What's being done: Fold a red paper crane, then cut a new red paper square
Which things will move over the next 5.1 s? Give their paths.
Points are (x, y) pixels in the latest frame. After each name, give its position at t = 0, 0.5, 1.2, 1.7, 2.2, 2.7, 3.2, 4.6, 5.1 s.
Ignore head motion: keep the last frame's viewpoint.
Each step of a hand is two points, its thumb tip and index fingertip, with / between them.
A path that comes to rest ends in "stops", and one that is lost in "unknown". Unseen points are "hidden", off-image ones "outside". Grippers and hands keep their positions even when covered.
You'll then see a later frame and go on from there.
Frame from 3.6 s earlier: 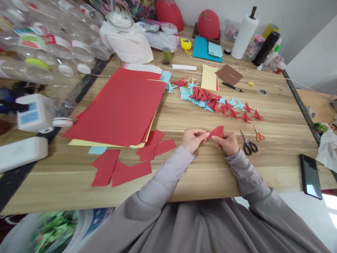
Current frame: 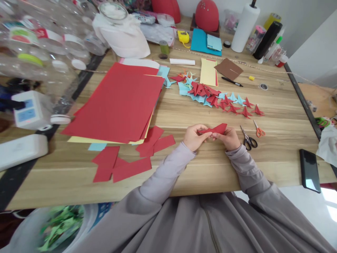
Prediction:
right hand: (212, 135)/(212, 135) (214, 133)/(211, 132) (213, 132)/(215, 132) (212, 132)/(214, 134) (219, 126)/(213, 132) (214, 130)/(214, 133) (214, 130)/(214, 131) (215, 133)/(216, 131) (214, 136)/(215, 133)

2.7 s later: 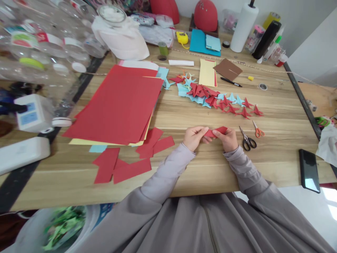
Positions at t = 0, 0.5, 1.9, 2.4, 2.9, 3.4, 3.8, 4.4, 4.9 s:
left hand: (210, 128)/(211, 132) (211, 131)/(208, 130) (214, 135)/(213, 132) (213, 135)/(213, 133) (213, 135)/(213, 136) (214, 136)/(213, 137) (213, 135)/(212, 136) (212, 132)/(210, 137) (212, 134)/(211, 126)
right hand: (213, 131)/(214, 134) (213, 131)/(213, 132) (214, 134)/(215, 132) (213, 137)/(214, 134) (211, 137)/(212, 135) (211, 137)/(212, 137) (216, 132)/(212, 134) (211, 134)/(212, 136) (215, 130)/(216, 127)

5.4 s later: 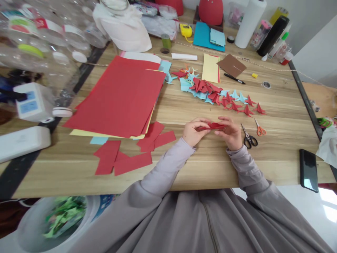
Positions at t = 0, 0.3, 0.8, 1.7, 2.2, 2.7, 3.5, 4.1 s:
right hand: (215, 133)/(220, 120) (216, 133)/(220, 122) (215, 130)/(217, 132) (213, 133)/(212, 130) (214, 131)/(214, 130) (213, 132)/(214, 128) (216, 131)/(218, 128) (216, 131)/(217, 127)

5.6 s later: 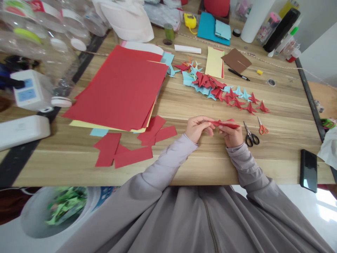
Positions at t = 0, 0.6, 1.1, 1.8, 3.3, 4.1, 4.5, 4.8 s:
red paper crane, partly folded: (223, 124) (223, 125) (222, 126) (224, 126) (217, 133) (218, 135) (217, 136) (218, 138)
left hand: (212, 123)/(214, 122) (215, 124)/(216, 117) (214, 126)/(215, 124) (218, 126)/(216, 126) (218, 126)/(214, 127) (219, 129)/(213, 131) stops
right hand: (218, 127)/(221, 123) (218, 126)/(220, 123) (216, 128)/(218, 124) (216, 130)/(218, 127) (215, 131)/(218, 120) (212, 133)/(214, 134) stops

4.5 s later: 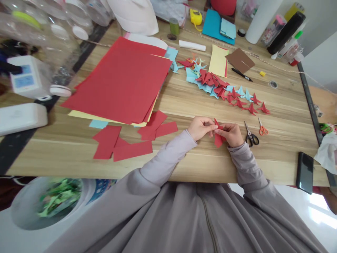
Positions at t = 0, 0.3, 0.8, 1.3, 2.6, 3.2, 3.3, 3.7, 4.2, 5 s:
left hand: (222, 128)/(216, 129) (222, 125)/(216, 128) (221, 123)/(217, 128) (220, 122)/(217, 128) (216, 118)/(215, 122) (218, 122)/(216, 125) (218, 121)/(216, 125) (219, 120)/(214, 124) (217, 116)/(215, 125) (219, 119)/(218, 126)

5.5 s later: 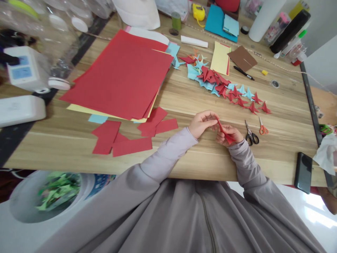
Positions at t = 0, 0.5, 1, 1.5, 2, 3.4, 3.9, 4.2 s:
left hand: (220, 122)/(219, 119) (220, 121)/(217, 120) (220, 122)/(217, 120) (217, 124)/(216, 121) (215, 123)/(213, 123) (222, 122)/(216, 123) (218, 114)/(216, 125) (220, 117)/(216, 122)
right hand: (222, 129)/(219, 131) (219, 125)/(221, 129) (219, 127)/(220, 130) (219, 130)/(217, 130) (219, 130)/(218, 130) (215, 129)/(215, 130) stops

